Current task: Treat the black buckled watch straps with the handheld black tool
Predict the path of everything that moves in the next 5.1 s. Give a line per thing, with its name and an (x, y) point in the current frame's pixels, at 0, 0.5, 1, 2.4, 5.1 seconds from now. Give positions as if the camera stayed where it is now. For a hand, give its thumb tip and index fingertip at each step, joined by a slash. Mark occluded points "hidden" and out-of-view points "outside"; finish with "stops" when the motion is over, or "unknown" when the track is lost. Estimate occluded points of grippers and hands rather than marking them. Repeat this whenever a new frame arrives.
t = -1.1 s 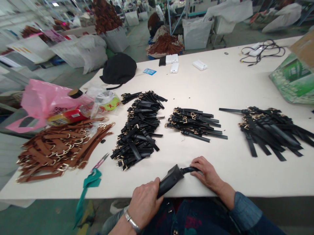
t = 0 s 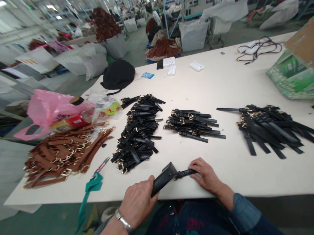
black handheld nozzle tool with hose: (163, 179) (166, 170) (169, 185) hidden (157, 191)
left hand: (154, 192)/(153, 185) (161, 184)/(158, 179) (159, 202)/(159, 189) unknown

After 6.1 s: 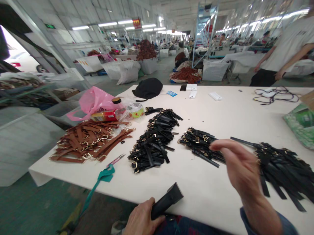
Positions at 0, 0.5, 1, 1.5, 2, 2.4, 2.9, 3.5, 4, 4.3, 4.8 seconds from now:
black handheld nozzle tool with hose: (166, 200) (166, 205) (164, 207) (159, 206) (174, 199) (177, 198) (177, 203) (179, 199) (178, 199) (181, 199) (182, 198)
black buckled watch strap: (205, 158) (203, 158) (194, 164) (194, 191) (199, 198) (202, 198) stops
left hand: (161, 217)/(155, 204) (158, 223)/(154, 207) (157, 225)/(153, 211) (153, 226)/(149, 214) (166, 212)/(166, 201) (167, 212)/(168, 200) (165, 215)/(168, 204) (168, 211)/(170, 198) (168, 212)/(168, 201) (170, 212)/(172, 200) (172, 210)/(173, 200)
right hand: (213, 153)/(211, 148) (199, 157)/(198, 152) (192, 165)/(191, 163) (192, 192)/(189, 187) (194, 199)/(190, 190) (194, 195)/(191, 192) (198, 196)/(193, 191) (197, 199)/(195, 194) (201, 201)/(197, 193) stops

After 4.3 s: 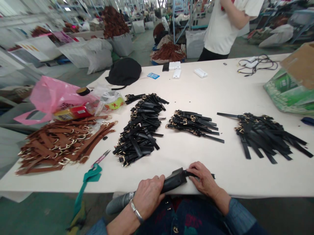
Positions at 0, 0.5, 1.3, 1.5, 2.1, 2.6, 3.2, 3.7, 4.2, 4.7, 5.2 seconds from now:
black handheld nozzle tool with hose: (173, 181) (174, 180) (168, 177) (171, 179) (171, 178) (165, 175) (164, 174) (174, 174) (170, 177) (179, 179) (183, 180)
left hand: (162, 196)/(163, 184) (165, 193)/(165, 183) (158, 191)/(158, 182) (160, 194)/(161, 184) (161, 190)/(161, 181) (157, 187)/(156, 180) (155, 185)/(154, 179) (165, 186)/(164, 180) (161, 190)/(161, 181) (168, 189)/(170, 181) (170, 191)/(171, 184)

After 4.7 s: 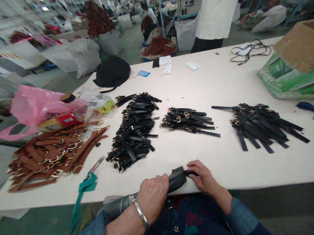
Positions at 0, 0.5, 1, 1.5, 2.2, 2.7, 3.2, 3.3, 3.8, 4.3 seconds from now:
black handheld nozzle tool with hose: (175, 181) (179, 182) (161, 175) (174, 184) (168, 191) (170, 190) (178, 190) (176, 190) (179, 191) (176, 194)
black buckled watch strap: (192, 173) (193, 173) (189, 175) (191, 178) (189, 181) (190, 180) (192, 181) (191, 180) (191, 179) (189, 180)
left hand: (164, 193)/(166, 184) (166, 194)/(167, 187) (152, 188)/(149, 181) (165, 195)/(163, 188) (156, 206)/(156, 193) (159, 209)/(160, 193) (170, 206)/(168, 192) (169, 208)/(167, 193) (168, 213)/(170, 198) (165, 218)/(168, 204)
right hand: (191, 175)/(187, 172) (192, 175)/(187, 171) (188, 178)/(187, 176) (191, 180)/(189, 182) (191, 184)/(189, 186) (192, 183)/(189, 183) (194, 185)/(187, 178) (194, 184)/(187, 179) (192, 180)/(186, 177) (191, 179)/(187, 178)

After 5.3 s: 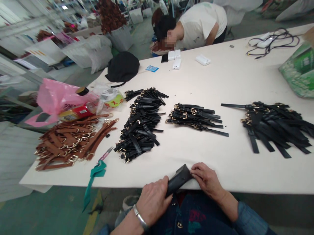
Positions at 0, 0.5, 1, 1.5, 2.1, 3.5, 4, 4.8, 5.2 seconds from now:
black handheld nozzle tool with hose: (177, 180) (165, 189) (165, 191) (168, 187) (167, 185) hidden hidden (165, 184) (158, 178)
black buckled watch strap: (214, 132) (214, 132) (214, 132) (214, 132) (214, 132) (211, 128) (207, 133) (191, 171) (187, 174)
left hand: (170, 194)/(168, 184) (157, 205)/(157, 194) (156, 207)/(156, 196) (160, 200)/(159, 191) (159, 199)/(159, 186) unknown
right hand: (194, 175)/(190, 174) (195, 180)/(190, 172) (192, 180)/(188, 174) (189, 179)/(185, 175) (186, 180)/(186, 177) (198, 135)/(197, 134) (206, 132)/(205, 130) (187, 174)/(185, 170) (184, 178)/(180, 174)

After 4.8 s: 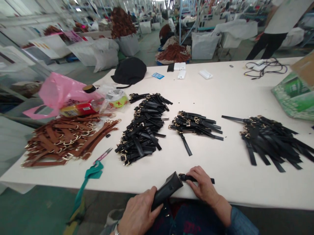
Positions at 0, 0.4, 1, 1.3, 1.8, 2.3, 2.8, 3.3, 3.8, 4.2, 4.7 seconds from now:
black handheld nozzle tool with hose: (167, 189) (161, 183) (158, 192) (166, 188) (164, 189) (164, 190) (163, 191) (164, 190) (167, 186) (171, 184) (168, 184)
black buckled watch strap: (192, 178) (188, 182) (186, 180) (188, 180) (186, 180) (186, 181) (185, 182) (186, 181) stops
left hand: (159, 204)/(158, 192) (155, 198)/(153, 189) (150, 210)/(148, 202) (157, 205)/(157, 194) (155, 205)/(155, 191) (156, 205)/(155, 193) (155, 206)/(155, 194) (154, 208)/(155, 195) (156, 200)/(157, 190) (159, 197)/(160, 188) (161, 195)/(159, 188)
right hand: (189, 181)/(187, 177) (186, 185)/(182, 181) (185, 183)/(181, 179) (185, 182)/(182, 177) (185, 183)/(181, 177) (183, 184)/(183, 187) (181, 185)/(176, 178) (184, 183)/(178, 177) stops

